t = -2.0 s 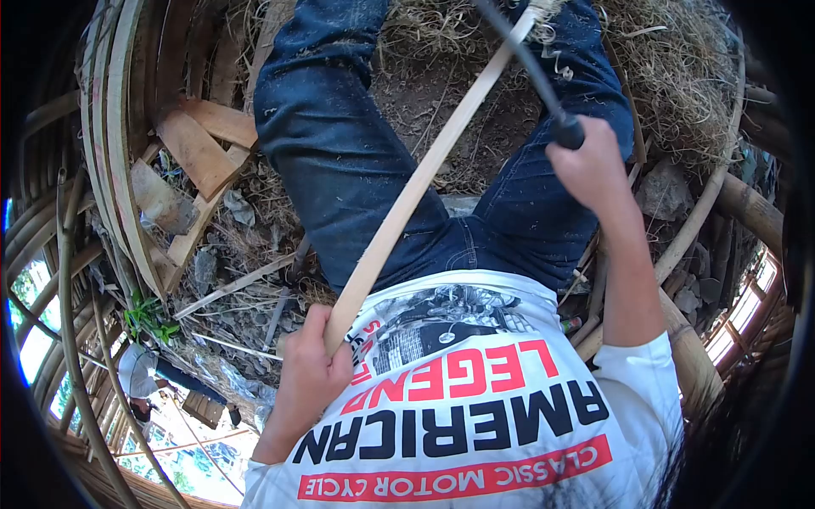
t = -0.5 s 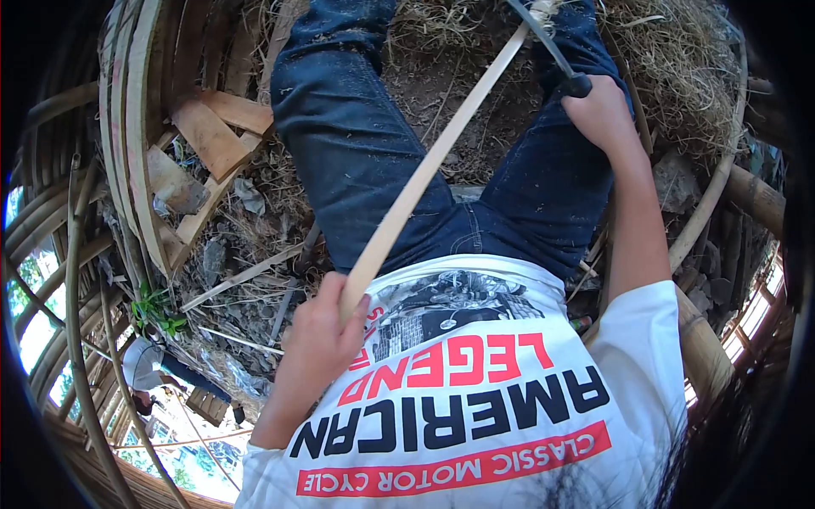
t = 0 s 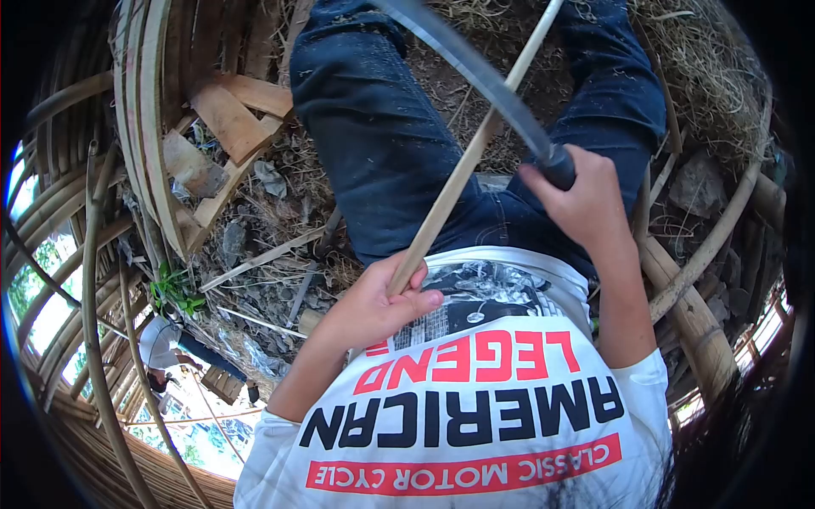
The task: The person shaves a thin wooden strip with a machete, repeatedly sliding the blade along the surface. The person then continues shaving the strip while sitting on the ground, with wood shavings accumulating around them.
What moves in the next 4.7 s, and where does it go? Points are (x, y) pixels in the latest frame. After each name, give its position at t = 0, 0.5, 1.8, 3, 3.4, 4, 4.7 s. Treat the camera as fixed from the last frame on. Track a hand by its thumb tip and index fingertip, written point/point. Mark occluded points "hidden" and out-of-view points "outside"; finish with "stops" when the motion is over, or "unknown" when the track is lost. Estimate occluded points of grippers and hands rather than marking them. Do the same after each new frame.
long thin pale wooden strip: (486, 131) (491, 137) (476, 142) (470, 128) (476, 120) (475, 112) (471, 107)
machete with black handle: (478, 73) (426, 129) (488, 114) (521, 80) (512, 71) (476, 92) (445, 77)
left hand: (443, 295)/(416, 284) (432, 257)/(414, 250) (422, 255)/(409, 251) (410, 259)/(403, 267) (415, 259)/(411, 267) (418, 261)/(407, 268) (401, 247)/(385, 242)
right hand: (525, 165)/(554, 171) (521, 238)/(540, 232) (550, 204)/(570, 206) (555, 179)/(576, 178) (553, 182)/(575, 182) (563, 187)/(586, 179) (548, 179)/(572, 171)

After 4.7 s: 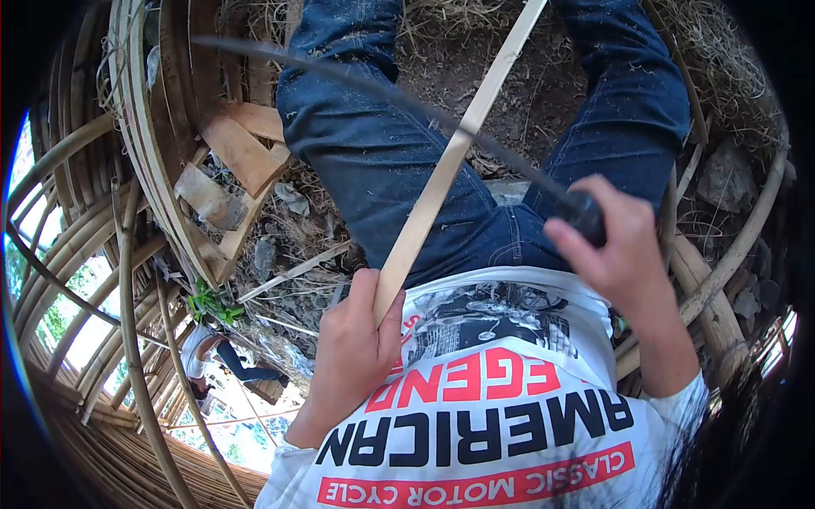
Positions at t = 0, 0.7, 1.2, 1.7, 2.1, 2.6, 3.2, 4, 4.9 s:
long thin pale wooden strip: (463, 135) (456, 127) (461, 121) (459, 124) (451, 131) (443, 127) (440, 128) (454, 123) (429, 112)
machete with black handle: (427, 112) (522, 61) (483, 125) (478, 61) (515, 57) (489, 90) (529, 75) (537, 60) (401, 140)
left hand: (401, 291)/(385, 287) (398, 282)/(384, 277) (391, 292)/(386, 298) (386, 302)/(386, 306) (370, 311)/(372, 317) (368, 304)/(369, 312) (364, 307)/(367, 317) (372, 300)/(360, 296) (360, 289)/(349, 289)
right hand: (546, 219)/(576, 203) (530, 155)/(551, 166) (506, 199)/(540, 189) (539, 191)/(569, 184) (573, 170)/(597, 175) (563, 237)/(595, 223) (593, 204)/(612, 202) (582, 194)/(602, 192) (537, 256)/(565, 234)

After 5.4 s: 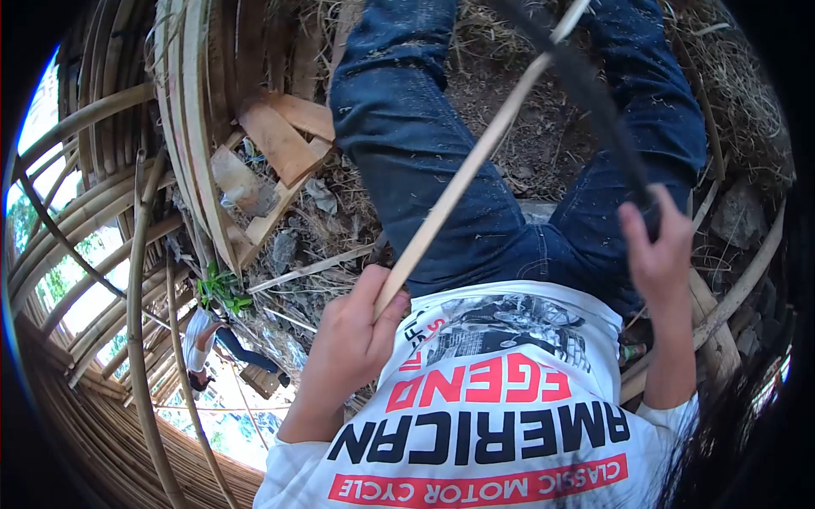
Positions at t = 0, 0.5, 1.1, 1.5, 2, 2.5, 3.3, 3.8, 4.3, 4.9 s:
long thin pale wooden strip: (489, 140) (499, 123) (520, 91) (529, 64) (617, 71) (663, 148) hidden hidden (420, 391) outside
machete with black handle: (588, 92) (553, 82) (580, 47) (627, 39) (628, 158) (513, 127) hidden (769, 219) hidden (645, 107)
left hand: (400, 289)/(389, 288) (403, 297)/(395, 301) (386, 314)/(385, 321) (377, 301)/(379, 309) (442, 325)/(449, 292) (498, 354)/(488, 325) (407, 457)/(399, 430) (421, 462)/(403, 443) (429, 439)/(409, 409) (414, 349)/(397, 320)
right hand: (615, 208)/(633, 207) (587, 233)/(607, 227) (624, 184)/(638, 199) (654, 170)/(659, 185) (623, 236)/(641, 222) (566, 253)/(583, 235) (719, 229)/(725, 228) (642, 354)/(653, 357) (695, 307)/(694, 319) (612, 216)/(619, 229)

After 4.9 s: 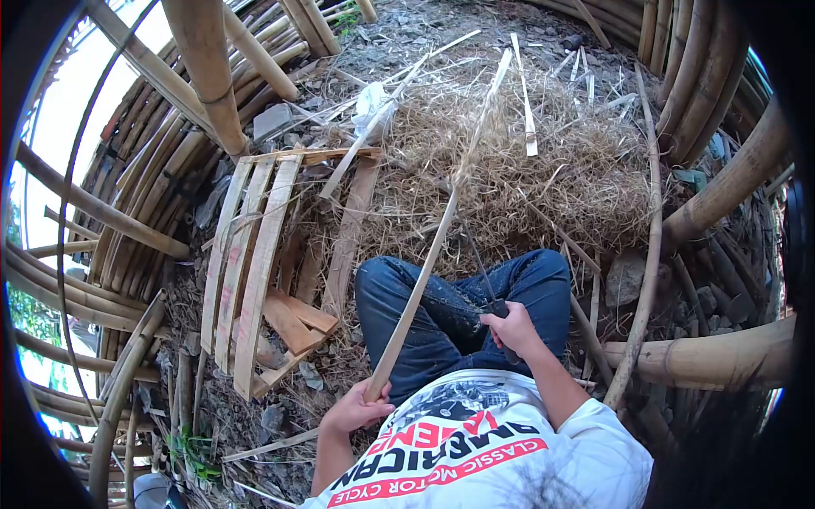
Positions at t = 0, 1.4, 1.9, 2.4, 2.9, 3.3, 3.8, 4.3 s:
long thin pale wooden strip: (447, 219) (412, 226) (423, 225) (428, 234) stops
machete with black handle: (479, 261) (383, 313) (368, 324) (371, 306) (381, 278) (372, 298) stops
left hand: (395, 405)/(383, 390) (384, 357)/(371, 351) (401, 367)/(388, 355) (410, 379)/(396, 370) (412, 386)/(403, 373) (409, 388)/(400, 375) (412, 392)/(406, 377) (407, 388)/(403, 369)
right hand: (482, 314)/(490, 320) (450, 362)/(452, 354) (445, 357)/(450, 349) (451, 340)/(454, 334) (453, 323)/(458, 318) (457, 313)/(460, 308) (451, 330)/(451, 325) (459, 306)/(460, 302)

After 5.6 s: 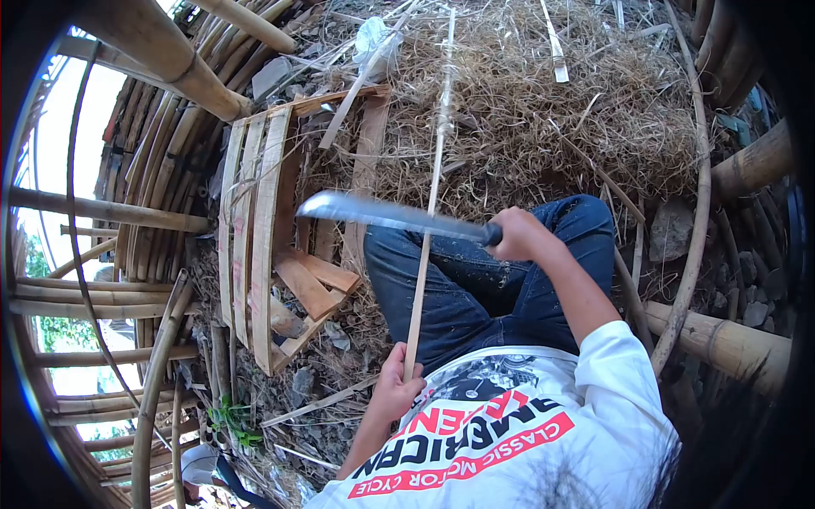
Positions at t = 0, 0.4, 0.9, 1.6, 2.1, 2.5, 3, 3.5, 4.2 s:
long thin pale wooden strip: (434, 188) (438, 180) (443, 186) (437, 190) (440, 198) (432, 189) (432, 187) (450, 196) (450, 195)
machete with black handle: (400, 218) (384, 274) (423, 192) (408, 198) (430, 167) (429, 171) (416, 204) (449, 171) (454, 173)
left hand: (426, 376)/(417, 354) (434, 374)/(425, 352) (430, 379)/(422, 355) (419, 390)/(413, 368) (419, 396)/(413, 374) (425, 368)/(413, 366) (411, 364)/(402, 369) stops
right hand: (491, 251)/(494, 242) (482, 286)/(486, 276) (502, 225)/(507, 220) (499, 216)/(498, 209) (508, 196)/(510, 190) (497, 215)/(502, 211) (503, 220)/(505, 212) (502, 228)/(514, 222) (521, 220)/(524, 214)

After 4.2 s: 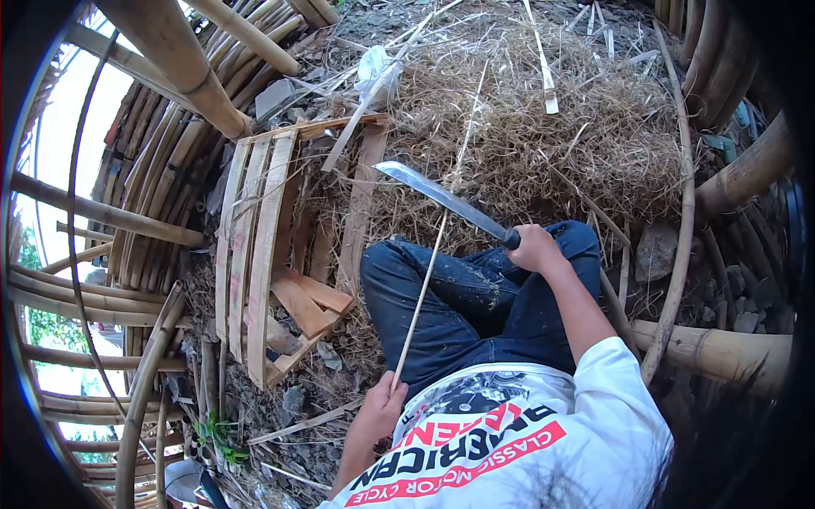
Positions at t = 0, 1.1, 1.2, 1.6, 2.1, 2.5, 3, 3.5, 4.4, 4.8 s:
long thin pale wooden strip: (444, 220) (441, 212) (439, 213) (440, 209) (438, 212) (438, 210) (427, 208) (432, 206) (436, 204) (437, 199)
machete with black handle: (448, 200) (407, 247) (413, 235) (436, 205) (438, 187) (417, 202) (429, 179) stops
left hand: (404, 382)/(400, 388) (399, 375)/(388, 378) (397, 377)/(384, 379) (400, 367)/(388, 369) (399, 371)/(390, 372) (399, 370)/(390, 373) (388, 373)/(385, 379) (398, 368)/(396, 375) (401, 359)/(400, 370) (411, 345)/(406, 355)
right hand: (510, 245)/(513, 238) (486, 276)/(487, 267) (494, 256)/(492, 247) (495, 255)/(501, 252) (490, 245)/(491, 240) (471, 259)/(474, 255) (488, 230)/(490, 228) (490, 222)/(491, 218) (493, 217)/(500, 213) (492, 216)/(498, 209)

